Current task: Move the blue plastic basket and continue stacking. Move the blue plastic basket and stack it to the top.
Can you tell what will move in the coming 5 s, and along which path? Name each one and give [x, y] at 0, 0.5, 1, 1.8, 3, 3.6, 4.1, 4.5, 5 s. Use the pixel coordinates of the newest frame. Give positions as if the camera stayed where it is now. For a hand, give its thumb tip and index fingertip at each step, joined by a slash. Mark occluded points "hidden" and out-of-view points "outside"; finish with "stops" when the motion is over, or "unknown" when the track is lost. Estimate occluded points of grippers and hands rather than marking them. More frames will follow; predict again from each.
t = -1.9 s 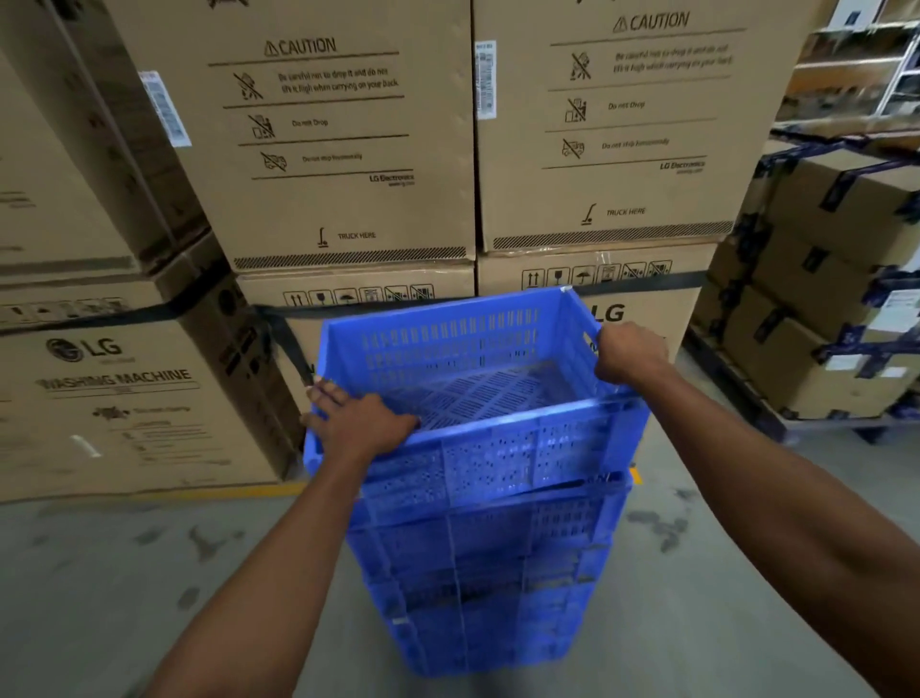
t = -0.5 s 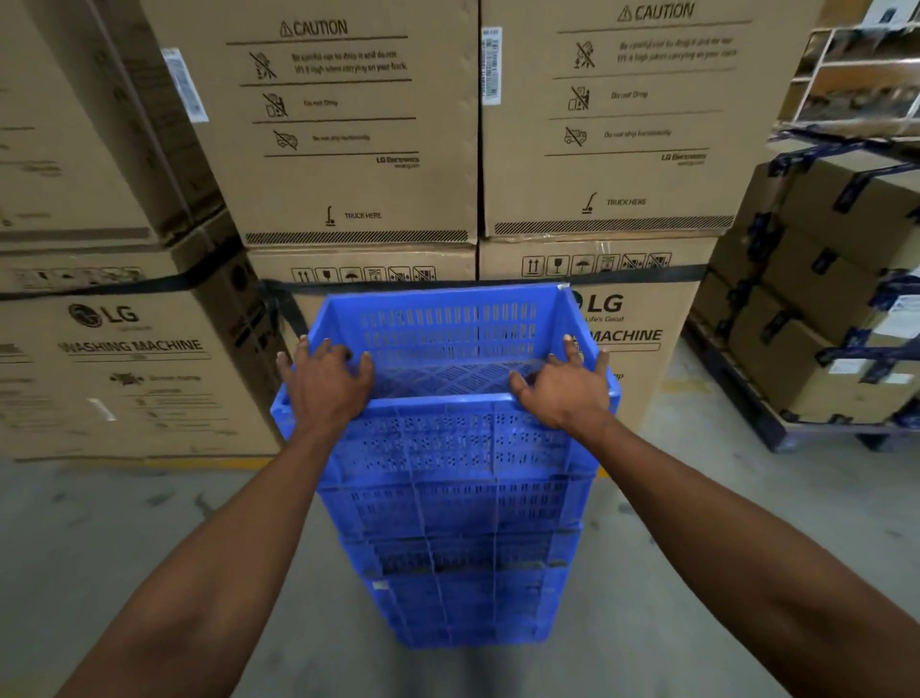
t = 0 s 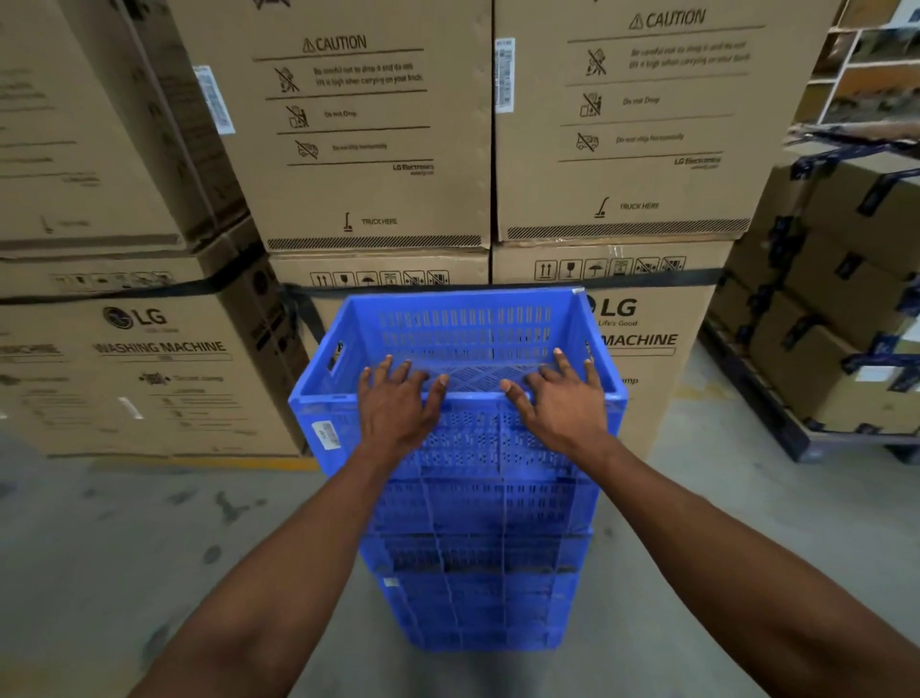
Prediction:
left hand: [439, 380]/[423, 383] [443, 397]/[418, 379] [486, 536]/[482, 502] outside unknown
right hand: [511, 383]/[532, 389] [512, 382]/[529, 386] [546, 563]/[560, 528] outside unknown

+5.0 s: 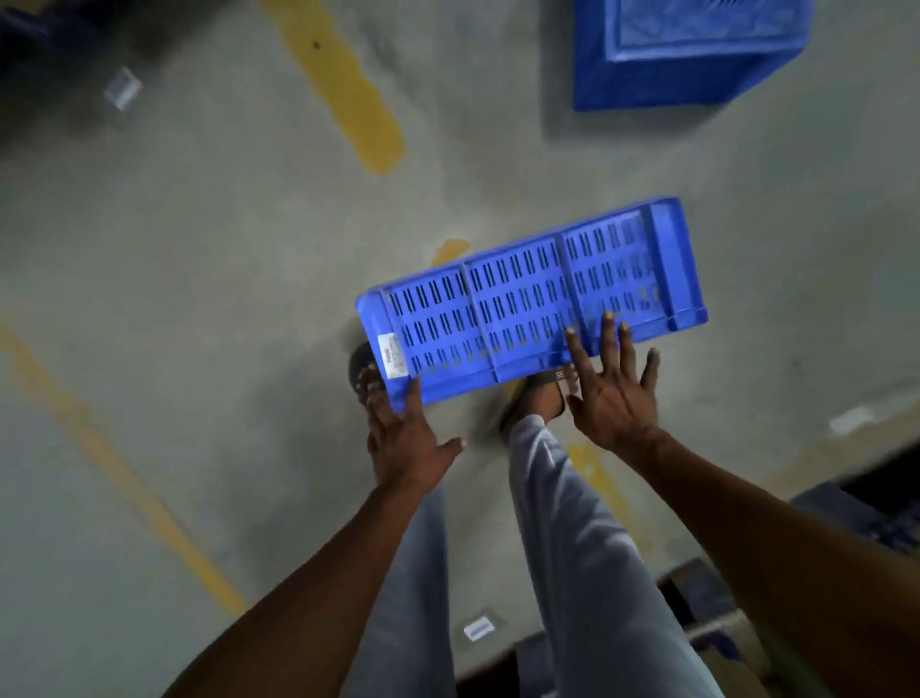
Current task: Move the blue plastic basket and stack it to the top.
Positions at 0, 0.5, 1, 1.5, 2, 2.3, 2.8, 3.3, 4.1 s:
blue plastic basket with broken rim: [532, 302] [513, 218] [488, 240] [481, 245] [480, 238] [461, 251] [267, 327] outside hidden
left hand: [468, 438]/[412, 377] [406, 257]/[353, 222] [379, 137]/[352, 127] [368, 197]/[316, 182] [395, 272]/[360, 260] [349, 268]/[326, 277] outside outside unknown
right hand: [569, 387]/[579, 328] [550, 210]/[546, 174] [521, 137]/[505, 120] [517, 189]/[523, 136] [585, 246]/[609, 238] [592, 209]/[606, 208] [391, 152]/[409, 111] unknown

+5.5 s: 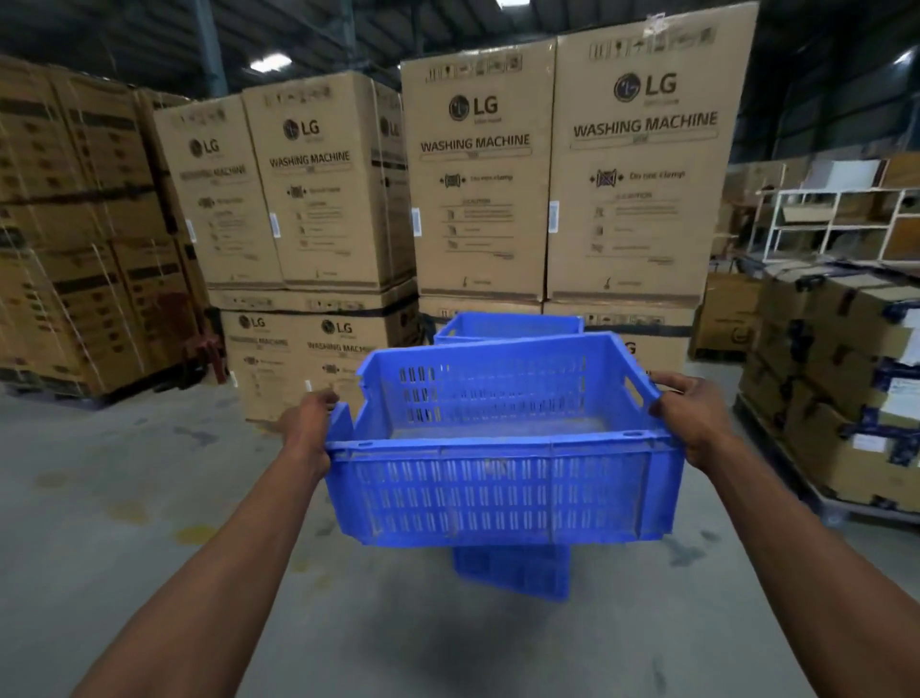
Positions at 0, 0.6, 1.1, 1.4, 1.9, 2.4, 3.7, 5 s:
blue plastic basket with broken rim: [503, 443] [488, 274] [502, 275] [510, 289] [499, 288] [498, 287] [507, 289] [493, 289]
left hand: [338, 396]/[340, 403] [396, 243]/[399, 254] [430, 248]/[433, 254] [449, 260]/[448, 269] [463, 277]/[463, 279] [479, 275]/[474, 283] [486, 278]/[480, 287] [470, 275]/[470, 280]
right hand: [653, 409]/[645, 379] [584, 262]/[576, 249] [578, 266]/[572, 256] [582, 277]/[576, 269] [531, 277]/[544, 292] [533, 275]/[552, 290] [539, 274]/[558, 285] [520, 275]/[536, 284]

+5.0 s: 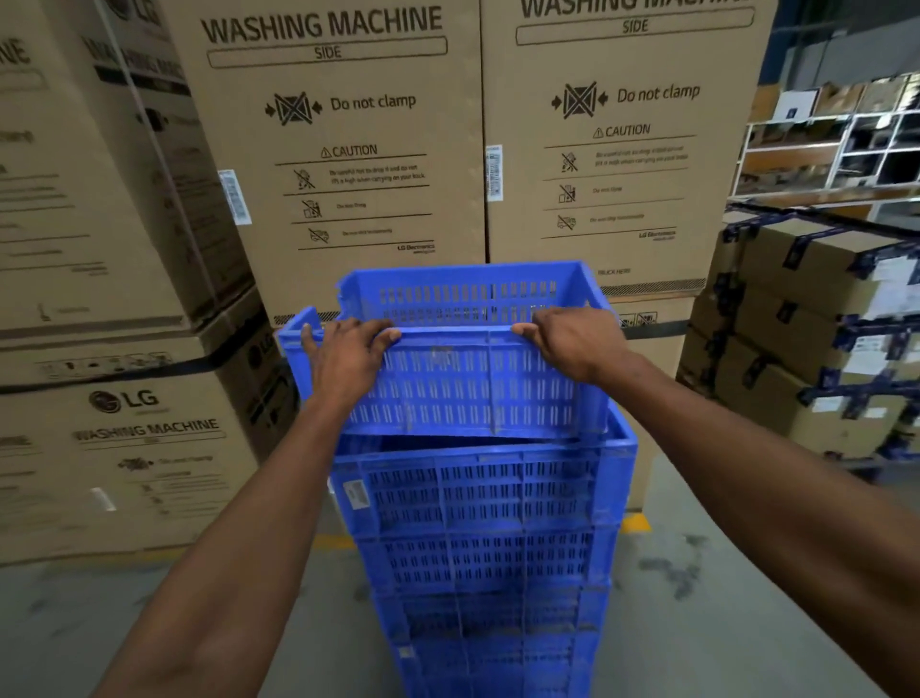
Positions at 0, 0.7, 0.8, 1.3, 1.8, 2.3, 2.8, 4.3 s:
blue plastic basket with broken rim: [453, 355] [468, 355] [471, 350] [497, 354] [471, 358] [467, 362] [449, 368] [470, 361]
left hand: [392, 329]/[388, 332] [401, 314]/[397, 321] [408, 309]/[401, 317] [444, 319]/[441, 321] [433, 332]/[416, 346] [425, 336]/[409, 352] [411, 348]/[393, 358] [436, 374]/[409, 322]
right hand: [518, 324]/[551, 335] [518, 322]/[550, 330] [524, 318]/[555, 324] [555, 327]/[584, 337] [549, 330]/[576, 333] [545, 335]/[570, 338] [535, 338]/[560, 339] [561, 385]/[570, 325]

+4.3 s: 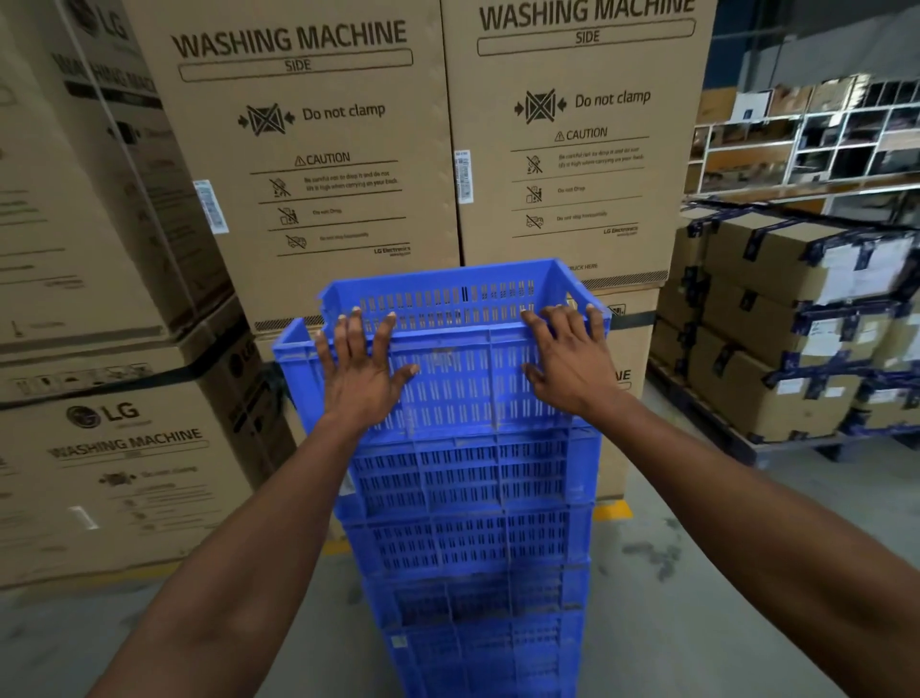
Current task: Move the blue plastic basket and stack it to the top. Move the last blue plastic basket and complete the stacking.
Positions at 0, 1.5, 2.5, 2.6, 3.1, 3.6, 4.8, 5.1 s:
blue plastic basket with broken rim: [448, 357] [522, 393] hidden hidden hidden hidden hidden hidden
left hand: [414, 365]/[386, 317] outside unknown
right hand: [529, 369]/[535, 314] outside unknown

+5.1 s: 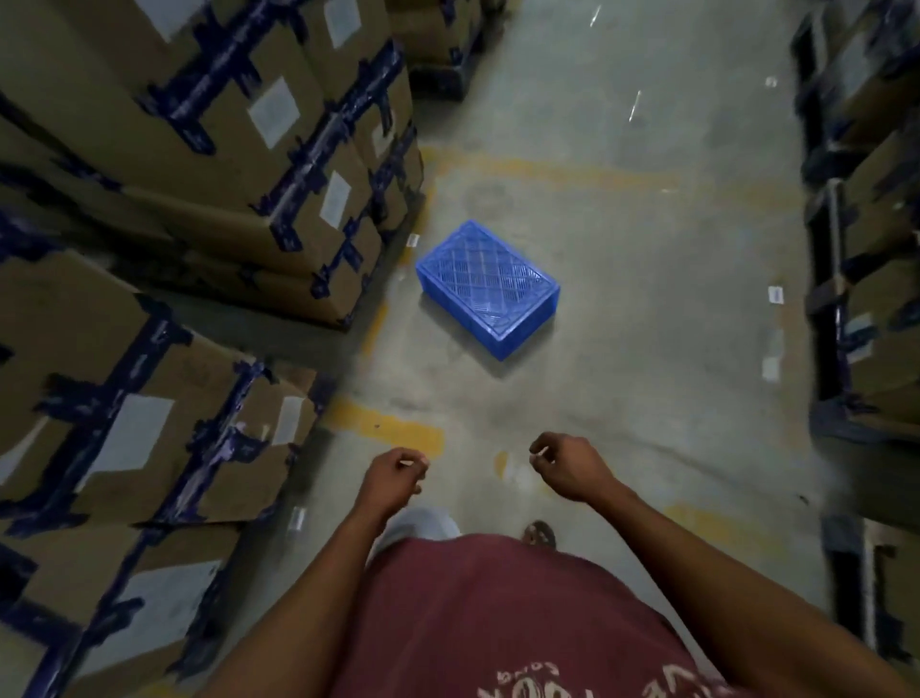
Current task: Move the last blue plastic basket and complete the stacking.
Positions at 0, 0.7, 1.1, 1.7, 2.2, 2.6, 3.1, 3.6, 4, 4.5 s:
blue plastic basket with lattice bottom: [487, 288] [487, 288] [487, 288] [484, 287] [452, 290] [441, 318] [415, 346] [404, 367] [409, 384] [408, 380]
left hand: [422, 467]/[423, 469] [432, 252]/[434, 249] [461, 282]/[462, 280] [473, 288]/[454, 313] [430, 298]/[426, 316] [444, 346]/[434, 348] [423, 396]/[410, 394] [406, 410]/[413, 415] [418, 416]/[410, 436] [427, 372]/[427, 395]
right hand: [534, 462]/[533, 460] [498, 227]/[499, 231] [507, 252]/[511, 251] [497, 258]/[506, 255] [439, 283]/[442, 279] [416, 326]/[419, 324] [425, 371]/[415, 375] [407, 395]/[404, 411] [407, 426]/[407, 430] [383, 368]/[371, 378]

